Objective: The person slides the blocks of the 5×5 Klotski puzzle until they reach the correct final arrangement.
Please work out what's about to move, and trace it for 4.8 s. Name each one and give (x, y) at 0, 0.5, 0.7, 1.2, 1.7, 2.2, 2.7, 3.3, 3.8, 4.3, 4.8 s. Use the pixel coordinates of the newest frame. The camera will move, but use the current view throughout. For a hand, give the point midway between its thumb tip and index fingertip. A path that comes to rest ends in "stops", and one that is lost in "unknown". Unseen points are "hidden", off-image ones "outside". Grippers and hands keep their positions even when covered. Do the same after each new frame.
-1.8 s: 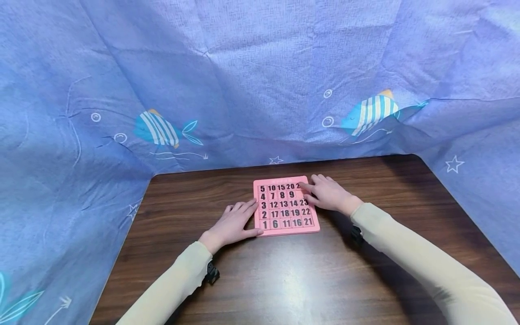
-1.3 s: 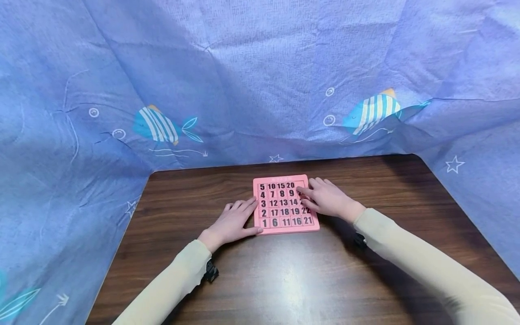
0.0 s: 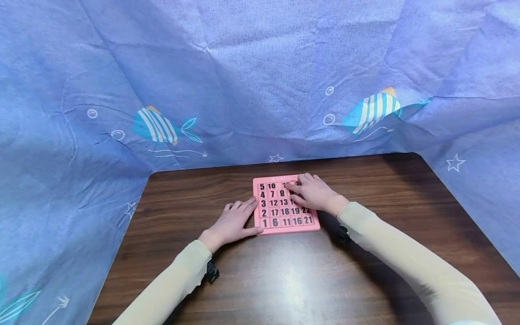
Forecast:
right hand: (288, 193) (279, 192) (272, 194) (279, 192) (267, 194) (270, 199) (265, 195) (268, 209) (269, 210) (269, 212) (270, 228)

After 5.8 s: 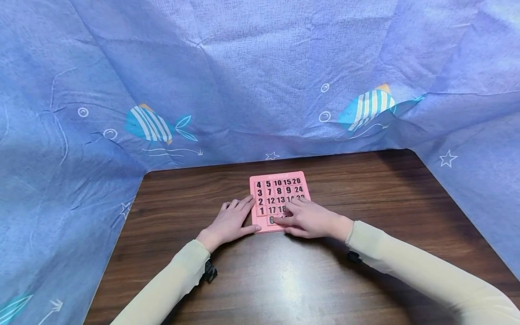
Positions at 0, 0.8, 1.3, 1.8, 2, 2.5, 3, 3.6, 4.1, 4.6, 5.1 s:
pink tile number 21: (305, 217) (305, 217) (305, 217) (305, 217) (305, 217) (304, 217) (296, 218) stops
right hand: (278, 228) (289, 228) (284, 228) (300, 226) (293, 227) (310, 225) (300, 227) (307, 224) (304, 208) (308, 216) (302, 199)

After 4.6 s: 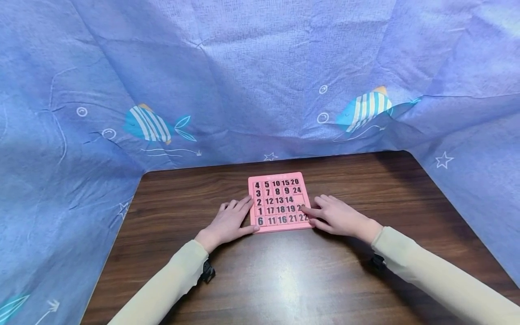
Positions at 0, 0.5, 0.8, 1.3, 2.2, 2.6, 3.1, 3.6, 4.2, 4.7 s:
right hand: (306, 217) (300, 199) (302, 207) (298, 193) (291, 193) (293, 192) (282, 191) (286, 191) (271, 193) (278, 191)

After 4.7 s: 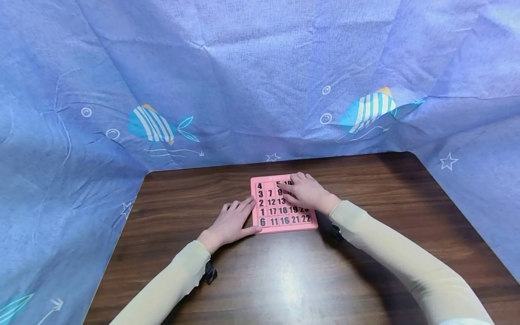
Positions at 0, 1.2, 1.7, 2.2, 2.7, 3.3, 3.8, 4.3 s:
right hand: (280, 192) (264, 202) (264, 199) (265, 206) (264, 213) (265, 211) (269, 229) (268, 219)

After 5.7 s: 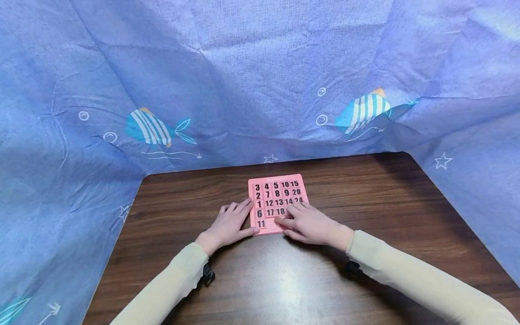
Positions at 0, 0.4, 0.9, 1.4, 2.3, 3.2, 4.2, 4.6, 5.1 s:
right hand: (279, 229) (279, 231) (287, 230) (285, 230) (298, 226) (304, 216) (275, 215) (298, 204) (302, 213)

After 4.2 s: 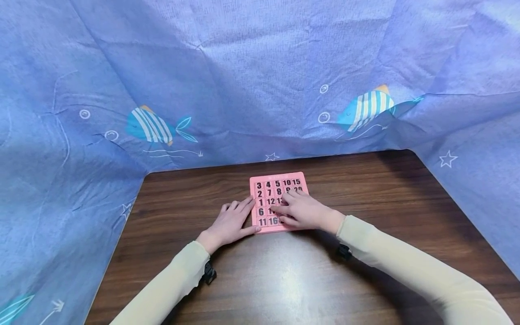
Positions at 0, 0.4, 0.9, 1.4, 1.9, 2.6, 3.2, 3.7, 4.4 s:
right hand: (276, 214) (299, 202) (303, 212) (297, 188) (300, 197) (299, 188) (281, 190) stops

